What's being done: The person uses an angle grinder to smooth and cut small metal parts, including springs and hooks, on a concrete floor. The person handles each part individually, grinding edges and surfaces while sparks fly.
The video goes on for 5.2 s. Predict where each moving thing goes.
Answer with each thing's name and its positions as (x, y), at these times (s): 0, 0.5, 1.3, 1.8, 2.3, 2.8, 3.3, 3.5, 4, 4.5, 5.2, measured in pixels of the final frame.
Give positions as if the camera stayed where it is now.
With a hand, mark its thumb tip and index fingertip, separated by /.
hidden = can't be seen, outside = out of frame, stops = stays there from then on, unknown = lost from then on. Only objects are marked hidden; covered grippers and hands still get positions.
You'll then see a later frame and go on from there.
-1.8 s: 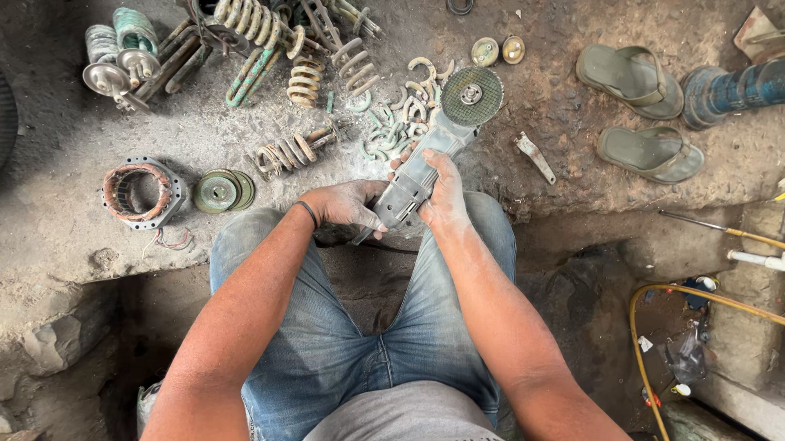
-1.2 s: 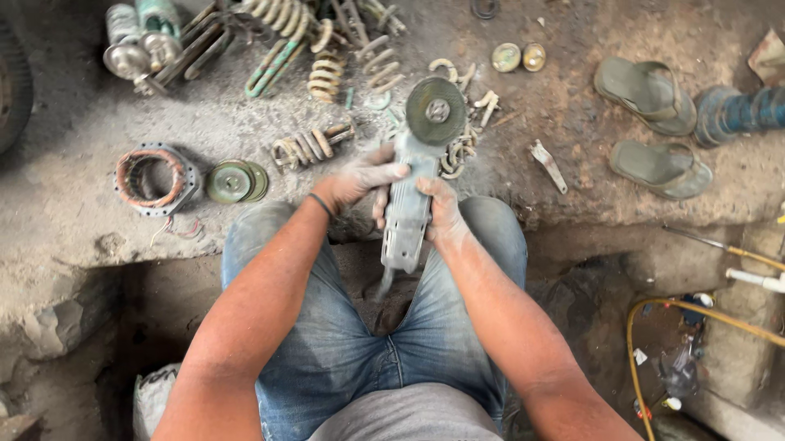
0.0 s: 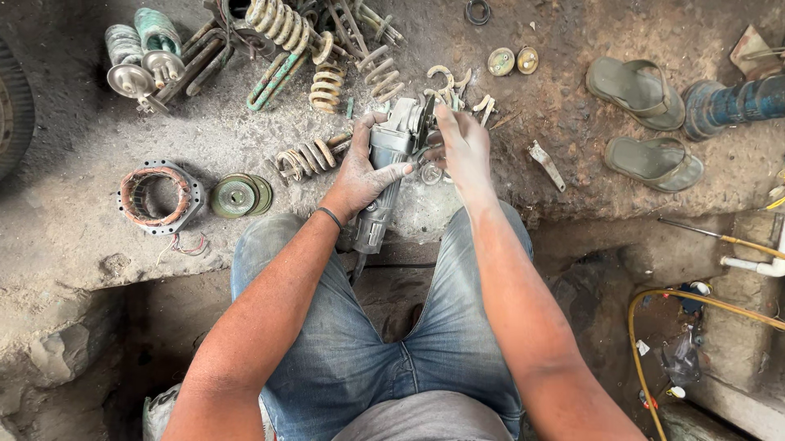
grey angle grinder: (386, 172) (380, 168) (381, 171) (382, 170) (384, 173) (391, 182) stops
flat metal spanner: (547, 165) (547, 165) (448, 129) (435, 128) (431, 124) (471, 132) (511, 139) stops
round metal lock nut: (428, 118) (425, 119) (423, 116) (427, 114) (423, 113) (440, 127) (442, 129) (443, 130) (446, 131) hidden hidden
left hand: (413, 171)/(385, 115) (401, 165)/(381, 113) (400, 160)/(380, 110) (401, 162)/(383, 111) (402, 161)/(379, 112) (413, 170)/(397, 120) (413, 169)/(395, 118) (418, 171)/(400, 121) stops
right hand: (444, 108)/(441, 114) (503, 139)/(518, 126) (442, 145)/(441, 142) (434, 143)/(434, 148) (427, 133)/(429, 146) (491, 123)/(495, 145) (433, 124)/(443, 120) (436, 124)/(444, 116) (440, 138)/(444, 119) stops

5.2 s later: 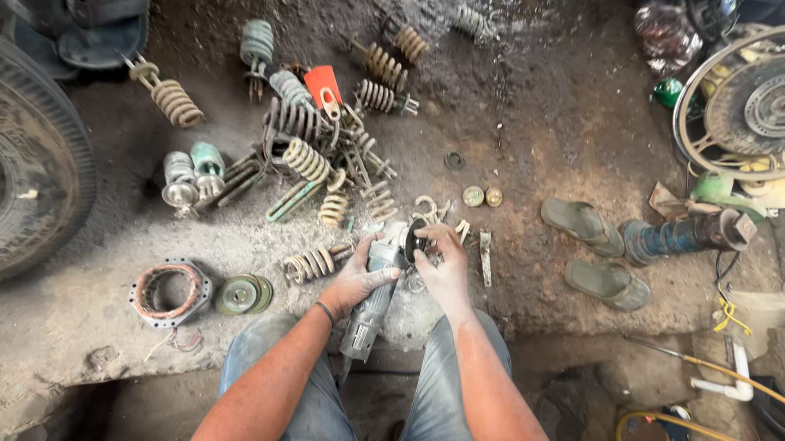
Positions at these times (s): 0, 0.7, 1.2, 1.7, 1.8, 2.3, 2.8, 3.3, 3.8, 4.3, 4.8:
grey angle grinder: (378, 288) (382, 282) (386, 271) (399, 242) (400, 236) (395, 237) (403, 238) (410, 232) (382, 280) (371, 280) (373, 282)
dark mesh cutting disc: (415, 241) (420, 236) (441, 225) (227, 239) (230, 230) stops
green cutting disc: hidden hidden hidden hidden hidden hidden (250, 280) (295, 224) (437, 230) (403, 237) (401, 236)
small worn disc with pale ring: (239, 294) (239, 294) (239, 294) (239, 294) (239, 294) (237, 292) (235, 291) (248, 311) stops
left hand: (397, 278)/(384, 241) (402, 265)/(386, 225) (406, 264)/(391, 221) (416, 257)/(396, 213) (415, 257)/(395, 214) (416, 259)/(397, 216) (414, 259)/(396, 216) (411, 261)/(395, 220) (390, 266)/(383, 227) (383, 264)/(370, 228) (384, 268)/(372, 231)
right hand: (415, 255)/(420, 236) (426, 239)/(427, 219) (452, 227)/(444, 221) (240, 233)/(246, 213) (231, 250)/(236, 223) (245, 293)/(231, 254) (232, 265)/(243, 249) (301, 214)/(308, 223) (452, 228)/(444, 231) (415, 234)/(408, 240) (410, 236)/(405, 248)

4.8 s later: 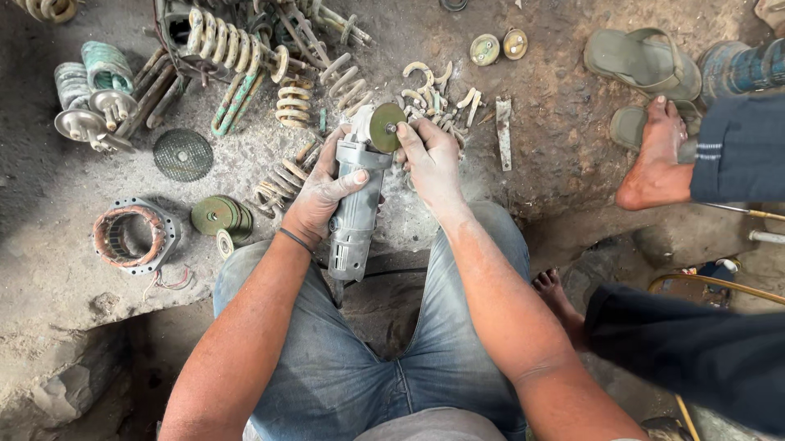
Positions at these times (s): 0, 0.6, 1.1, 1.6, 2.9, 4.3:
flat metal spanner: (504, 134) (504, 134) (504, 134) (504, 134) (504, 134) (469, 102)
round metal lock nut: hidden (437, 136) (399, 130) stops
right hand: (399, 126)/(397, 142) (455, 119)/(448, 108) (406, 132)/(407, 120) (405, 128)/(413, 133) (446, 113)/(445, 150) (464, 136)/(476, 112)

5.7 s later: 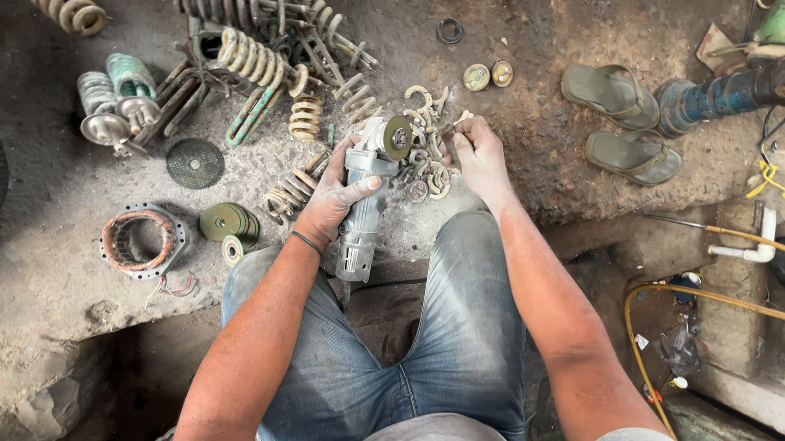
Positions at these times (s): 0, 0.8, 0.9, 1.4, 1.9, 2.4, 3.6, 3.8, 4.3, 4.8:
grey angle grinder: (364, 200) (363, 198) (364, 198) (365, 198) (370, 195) (364, 187) (472, 252) (470, 295) (434, 249) (480, 213)
green cutting disc: (397, 137) (398, 135) (400, 135) (400, 135) (407, 129) (392, 120) (498, 169) (517, 228) (485, 164) (545, 142)
flat metal spanner: (459, 123) (428, 131) (432, 132) (429, 126) (435, 120) (419, 130) (658, 285) stops
round metal lock nut: (400, 137) (400, 137) (402, 135) (404, 136) (410, 129) (396, 120) (500, 169) (519, 228) (485, 164) (545, 142)
left hand: (377, 184)/(362, 137) (379, 182)/(365, 134) (378, 181)/(363, 133) (382, 182)/(365, 134) (383, 172)/(366, 128) (378, 162)/(360, 122) (496, 273)/(506, 183) (500, 303)/(520, 211) (445, 224)/(446, 183) (430, 297)/(412, 242)
right hand: (455, 135)/(453, 134) (445, 142)/(442, 124) (447, 138)/(445, 125) (446, 124)/(439, 115) (443, 121)/(438, 110) (426, 132)/(420, 126) (488, 264)/(416, 238) (487, 305)/(419, 257) (447, 243)/(412, 215) (490, 209)/(465, 186)

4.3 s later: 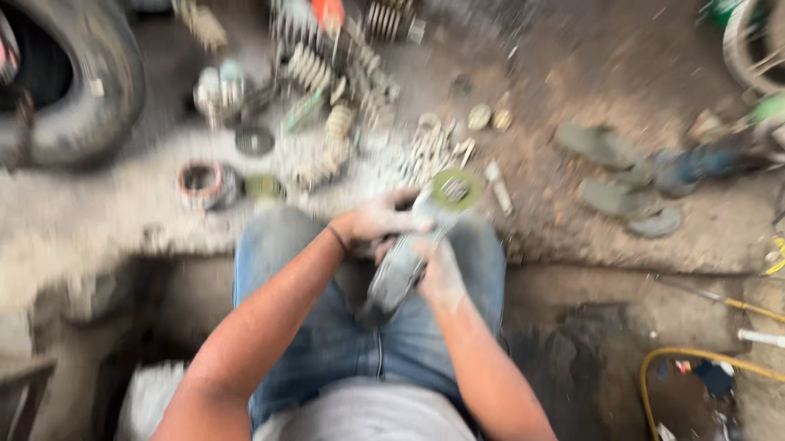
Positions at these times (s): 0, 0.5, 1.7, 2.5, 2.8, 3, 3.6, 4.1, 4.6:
grey angle grinder: (411, 251) (451, 231) (442, 229) stops
green cutting disc: (455, 189) (500, 180) stops
round metal lock nut: (455, 189) (500, 180) stops
left hand: (420, 227)/(431, 209) (401, 293)/(399, 255) (405, 278)/(412, 263) (404, 281)/(412, 268) stops
right hand: (417, 237)/(399, 223) (456, 223)/(443, 209) (452, 215)/(441, 207) (450, 216)/(439, 208) stops

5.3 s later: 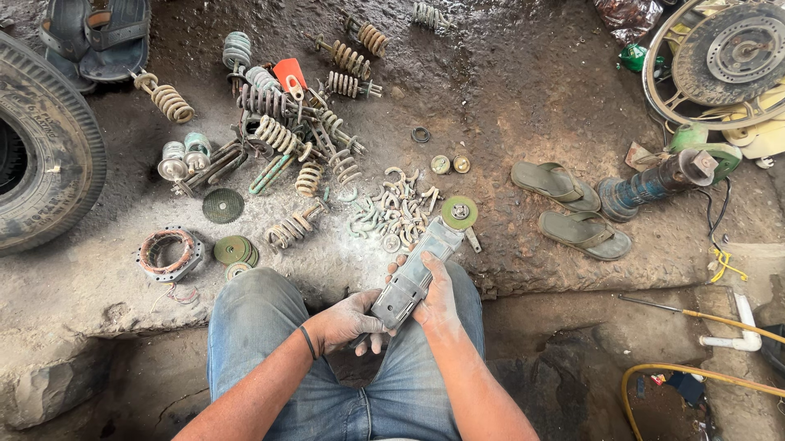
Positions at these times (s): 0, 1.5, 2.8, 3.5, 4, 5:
grey angle grinder: (418, 269) (390, 269) stops
green cutting disc: (459, 212) (371, 230) stops
round metal lock nut: (460, 212) (368, 231) stops
left hand: (388, 326)/(397, 308) (317, 254)/(318, 233) (328, 236)/(329, 229) stops
right hand: (424, 256)/(413, 248) (377, 273)/(380, 269) stops

